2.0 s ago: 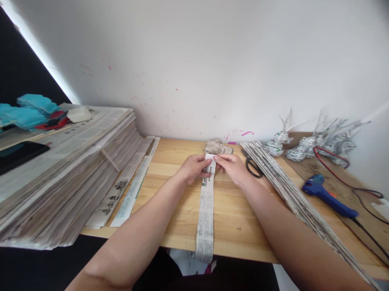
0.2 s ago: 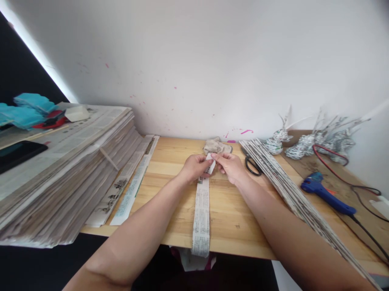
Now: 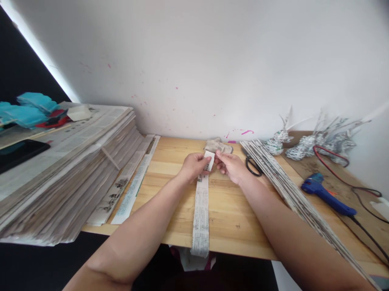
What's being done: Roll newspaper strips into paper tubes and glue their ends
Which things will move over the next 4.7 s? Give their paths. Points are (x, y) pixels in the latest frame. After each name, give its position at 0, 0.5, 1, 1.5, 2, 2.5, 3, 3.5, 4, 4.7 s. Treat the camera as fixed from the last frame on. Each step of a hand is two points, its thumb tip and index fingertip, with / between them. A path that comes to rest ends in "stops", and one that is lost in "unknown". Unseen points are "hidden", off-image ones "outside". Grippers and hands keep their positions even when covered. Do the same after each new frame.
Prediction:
left hand: (214, 158)/(214, 161) (213, 158)/(215, 160) (217, 162)/(217, 164) (218, 161)/(216, 162) (216, 163)/(216, 162) (216, 161)/(215, 166) (217, 165)/(215, 167) (215, 161)/(214, 164) (214, 161)/(215, 164) (212, 157)/(212, 156)
right hand: (215, 151)/(216, 159) (213, 155)/(213, 159) (213, 154)/(217, 159) (215, 152)/(216, 158) (214, 155)/(214, 157) (211, 156)/(216, 160) (211, 158)/(214, 160) (217, 155)/(220, 149) (219, 155)/(222, 154) (216, 154)/(216, 160)

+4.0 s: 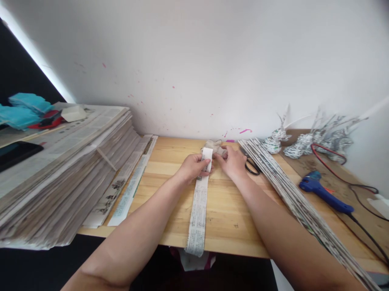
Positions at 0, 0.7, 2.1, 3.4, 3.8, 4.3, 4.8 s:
left hand: (211, 161)/(212, 163) (209, 157)/(209, 155) (212, 160)/(213, 154) (213, 160)/(212, 164) (209, 158)/(213, 154) (211, 162)/(216, 156) (209, 162)/(214, 154)
right hand: (217, 154)/(220, 153) (213, 154)/(213, 159) (209, 156)/(214, 161) (210, 156)/(210, 161) (209, 156)/(212, 160) (209, 156)/(213, 161) (213, 152)/(214, 158)

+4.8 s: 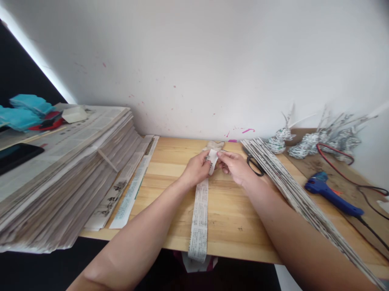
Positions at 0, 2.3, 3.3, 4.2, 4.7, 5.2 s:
left hand: (212, 163)/(217, 154) (217, 163)/(218, 167) (218, 161)/(217, 163) (215, 160)/(215, 167) (216, 164)/(216, 168) (218, 167)/(219, 167)
right hand: (216, 153)/(217, 159) (215, 153)/(220, 159) (220, 153)/(226, 149) (215, 155)/(215, 160) (215, 156)/(216, 159) (214, 154)/(222, 162)

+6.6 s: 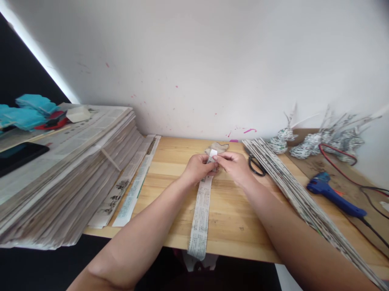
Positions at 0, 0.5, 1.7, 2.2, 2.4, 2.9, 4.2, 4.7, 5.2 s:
left hand: (221, 163)/(220, 164) (225, 165)/(221, 166) (228, 165)/(223, 167) (226, 164)/(221, 167) (227, 167)/(222, 166) (227, 168)/(219, 167) (223, 165)/(219, 170) (226, 166)/(225, 168) (225, 166)/(222, 172)

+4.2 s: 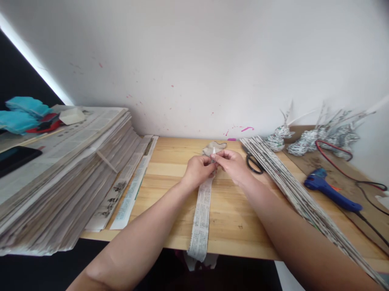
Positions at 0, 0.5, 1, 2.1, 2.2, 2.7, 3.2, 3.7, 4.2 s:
left hand: (221, 164)/(217, 169) (224, 165)/(223, 167) (223, 165)/(220, 171) (228, 169)/(226, 171) (228, 168)/(226, 172) (212, 152)/(214, 155) (203, 151)/(208, 152) (204, 153)/(209, 154) (224, 167)/(227, 172)
right hand: (211, 155)/(215, 159) (214, 154)/(215, 159) (212, 153)/(215, 159) (214, 154)/(215, 158) (215, 155)/(212, 159) (210, 157)/(209, 158) (208, 162)/(210, 166) (211, 164)/(214, 168) (215, 158)/(209, 160)

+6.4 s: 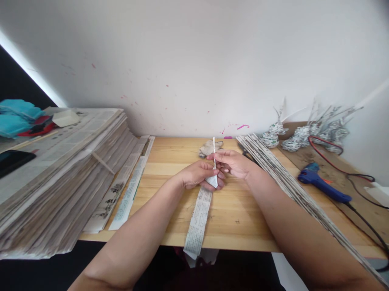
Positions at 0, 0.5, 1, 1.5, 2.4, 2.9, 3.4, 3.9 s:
newspaper strip: (204, 200) (204, 200) (204, 198) (204, 198) (204, 198) (205, 197) (201, 195) (202, 193)
left hand: (224, 172)/(225, 178) (225, 172)/(226, 179) (224, 171)/(226, 179) (224, 171)/(226, 179) (225, 173)/(226, 180) (225, 172)/(227, 180) (219, 165)/(220, 173) (218, 164)/(220, 172)
right hand: (213, 154)/(211, 159) (212, 154)/(215, 159) (213, 152)/(214, 158) (212, 155)/(211, 160) (212, 153)/(214, 160) (214, 152)/(211, 158) (215, 151)/(215, 147) (217, 148)/(219, 146)

